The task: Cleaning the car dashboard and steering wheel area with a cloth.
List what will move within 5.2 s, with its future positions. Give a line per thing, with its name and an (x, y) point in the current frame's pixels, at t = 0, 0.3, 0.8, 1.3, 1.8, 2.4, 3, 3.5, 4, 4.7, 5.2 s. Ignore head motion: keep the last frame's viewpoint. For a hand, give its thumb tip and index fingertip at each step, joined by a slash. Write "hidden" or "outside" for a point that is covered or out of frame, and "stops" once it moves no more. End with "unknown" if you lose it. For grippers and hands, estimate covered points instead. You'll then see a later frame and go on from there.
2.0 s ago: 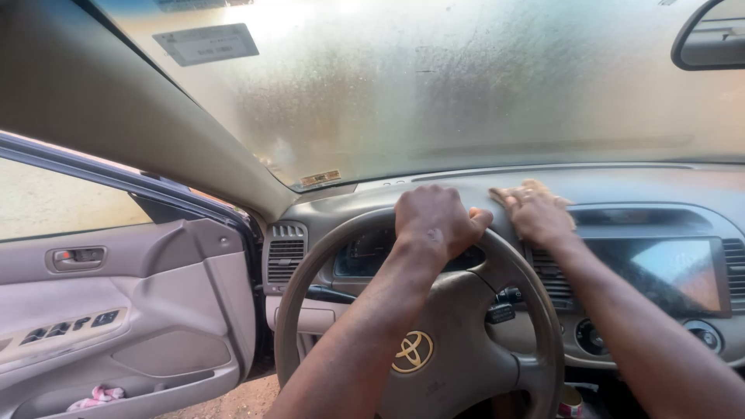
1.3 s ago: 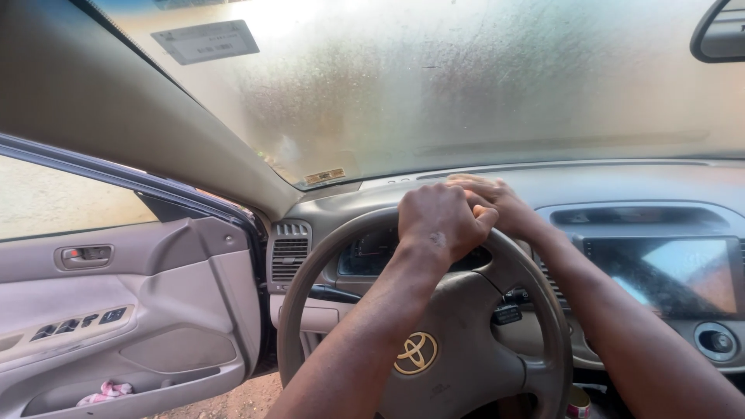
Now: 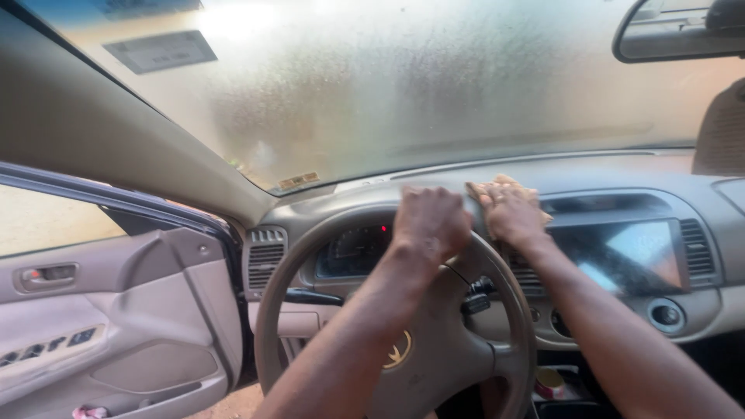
tan cleaning cloth: (508, 196) (509, 184) (502, 199) (499, 208) (515, 216) (521, 231) (527, 239) (528, 248) (518, 234) (495, 207) (488, 197)
left hand: (461, 213)/(448, 226) (467, 222)/(454, 232) (474, 223)/(469, 221) (470, 226)/(461, 238) (463, 223)/(457, 237) (474, 220)/(455, 234) (476, 221)/(459, 231) (475, 226)/(459, 232) (472, 223)/(457, 231) (459, 222)/(451, 224) (464, 207)/(424, 204)
right hand: (483, 191)/(487, 180) (490, 190)/(492, 179) (480, 195)/(475, 184) (482, 227)/(473, 205) (476, 252)/(490, 214) (482, 261)/(493, 223) (479, 260)/(491, 223) (484, 281)/(489, 241) (473, 264)/(477, 225) (457, 220)/(459, 196) (441, 199)/(435, 179)

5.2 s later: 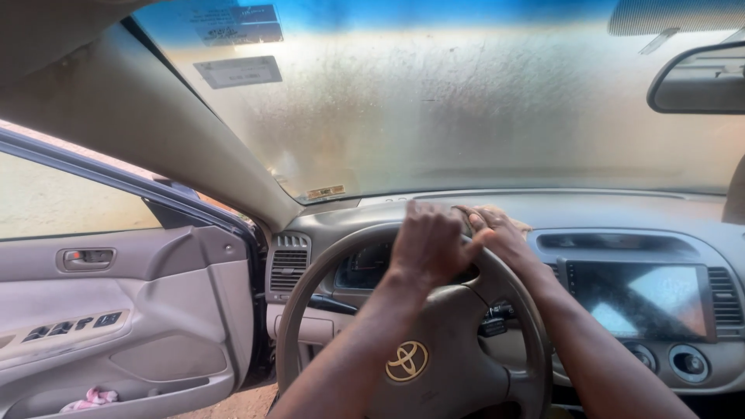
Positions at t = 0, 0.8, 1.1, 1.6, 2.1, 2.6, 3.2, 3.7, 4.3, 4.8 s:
tan cleaning cloth: (512, 225) (467, 238) (457, 234) (432, 219) (418, 197) (488, 253) (511, 275) (475, 297) (510, 282) (496, 264)
Toyota steering wheel: (412, 358) (430, 368) (433, 370) (419, 372) (413, 373) (413, 364) (420, 361) (416, 364) (408, 368) (418, 371)
left hand: (492, 234)/(450, 226) (456, 246)/(413, 231) (458, 235)/(422, 218) (455, 228)/(414, 227) (371, 183)/(371, 189) (379, 215)/(371, 233) (408, 216)/(397, 229) (459, 227)/(444, 236) (406, 215)/(393, 234) (384, 220)/(376, 236)
right hand: (465, 222)/(459, 202) (452, 221)/(441, 209) (436, 202)/(427, 210) (413, 160)/(411, 166) (476, 179)/(465, 194) (384, 218)/(405, 236) (425, 215)/(444, 252) (474, 230)/(481, 251) (425, 220)/(439, 246) (397, 222)/(406, 227)

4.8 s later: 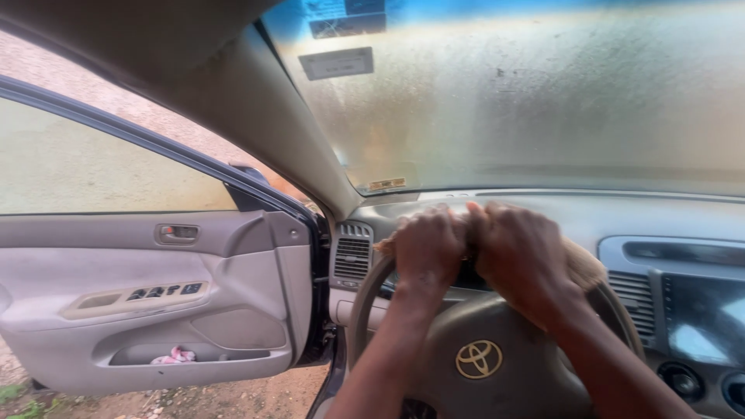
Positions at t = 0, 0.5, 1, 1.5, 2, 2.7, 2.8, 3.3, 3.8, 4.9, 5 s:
tan cleaning cloth: (570, 261) (549, 288) (528, 283) (564, 249) (515, 256) (552, 295) (536, 279) (492, 239) (569, 334) (477, 241) (485, 242)
Toyota steering wheel: (484, 354) (493, 349) (478, 342) (493, 349) (484, 336) (485, 342) (485, 339) (495, 351) (490, 354) (494, 347) (490, 348)
left hand: (456, 211)/(445, 226) (537, 221)/(519, 229) (526, 225)/(512, 230) (453, 210)/(445, 233) (493, 198)/(477, 202) (556, 222)/(537, 221) (526, 204)/(511, 207) (474, 211)/(463, 209) (599, 256)/(588, 252) (451, 215)/(444, 213) (471, 216)/(462, 207)
right hand: (472, 213)/(478, 219) (559, 227)/(562, 252) (526, 244)/(540, 249) (465, 213)/(475, 225) (506, 205)/(522, 211) (567, 230)/(571, 245) (543, 211)/(549, 225) (497, 235)/(499, 202) (594, 302)/(621, 270) (472, 235)/(466, 201) (487, 239)/(485, 200)

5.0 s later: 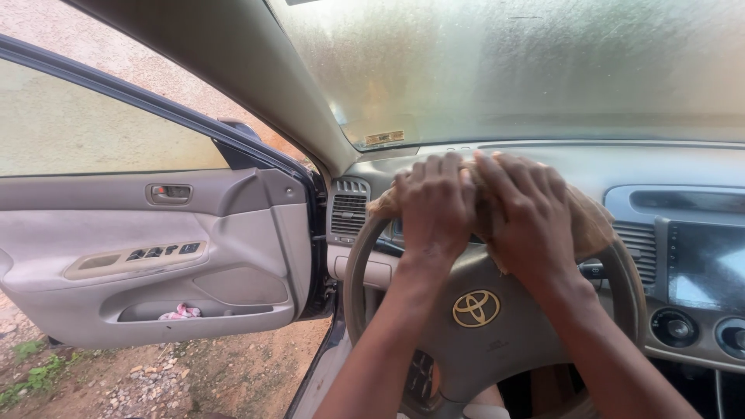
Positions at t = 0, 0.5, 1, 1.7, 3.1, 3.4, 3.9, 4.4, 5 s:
tan cleaning cloth: (480, 198) (508, 192) (445, 203) (358, 214) (363, 198) (365, 204) (364, 211) (375, 210) (374, 212)
Toyota steering wheel: (483, 305) (479, 292) (479, 295) (493, 310) (485, 302) (484, 292) (487, 294) (488, 287) (483, 287)
left hand: (466, 170)/(456, 162) (411, 167)/(410, 172) (362, 178)/(373, 184) (301, 189)/(325, 181) (386, 200)/(374, 179) (387, 209)/(376, 191) (385, 217)/(376, 198) (392, 215)/(385, 195) (390, 221)/(383, 199)
right hand: (482, 194)/(481, 152) (427, 179)/(417, 156) (371, 187)/(367, 174) (409, 178)/(425, 195) (400, 185)/(417, 217) (397, 193)/(412, 215) (398, 205)/(414, 224) (413, 216)/(432, 236) (416, 212)/(432, 233)

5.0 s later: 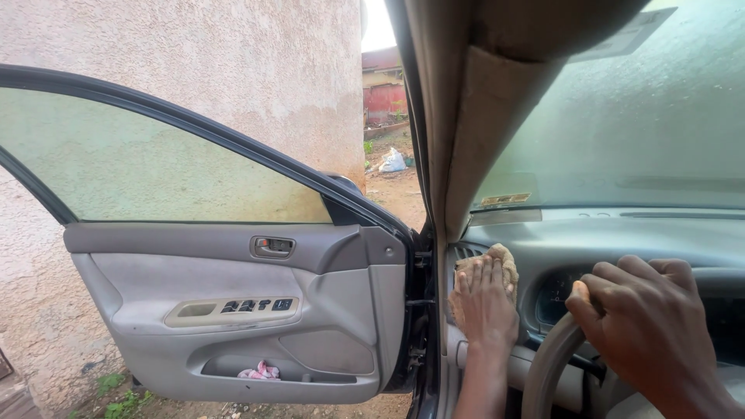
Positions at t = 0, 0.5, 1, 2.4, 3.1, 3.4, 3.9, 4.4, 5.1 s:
tan cleaning cloth: (484, 272) (478, 271) (459, 262) (497, 262) (530, 269) (539, 262) (425, 308) (415, 290) (422, 287)
Toyota steering wheel: (687, 405) outside outside outside outside outside outside outside outside
left hand: (507, 285)/(495, 258) (499, 283)/(484, 255) (476, 253)/(463, 244) (465, 235)/(482, 232) (551, 251)/(543, 230) (546, 239)/(534, 210) (453, 243)/(452, 246) (453, 238)/(453, 243) (447, 237)/(448, 235)
right hand: (580, 291)/(601, 319) (558, 278)/(578, 301) (550, 275)/(569, 296) (542, 283)/(544, 280) (548, 228)/(546, 229) (553, 207)/(550, 207) (550, 239)/(558, 237) (536, 248)/(550, 249) (530, 247)/(547, 253)

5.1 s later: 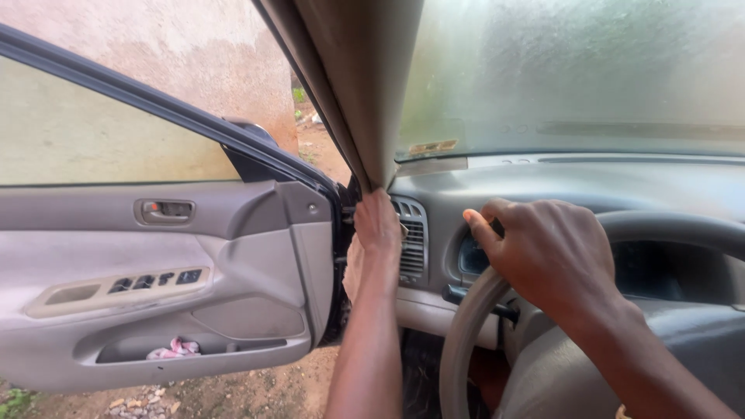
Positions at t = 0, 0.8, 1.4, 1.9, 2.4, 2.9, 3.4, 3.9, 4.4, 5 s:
tan cleaning cloth: (359, 262) (359, 261) (366, 268) (360, 269) (378, 248) (377, 232) (351, 248) (355, 246) (357, 254) (358, 267)
Toyota steering wheel: (640, 390) (636, 383) (610, 343) (610, 345) (621, 357) (631, 372) (625, 369) (626, 366) (630, 371) (633, 373)
left hand: (384, 205)/(384, 203) (386, 203)/(387, 205) (396, 214)/(396, 216) (391, 218)/(391, 217) (384, 211)/(385, 210) (371, 204)/(368, 201) (389, 202)/(395, 204) (388, 200)/(389, 204) (392, 208)/(393, 206) (391, 206)/(394, 207)
right hand: (468, 217)/(486, 222) (470, 220)/(488, 226) (471, 248)/(517, 278) (464, 247)/(513, 278) (459, 237)/(504, 272) (459, 235)/(500, 262) (457, 234)/(497, 261) (461, 234)/(497, 260) (458, 231)/(494, 257) (461, 236)/(497, 265)

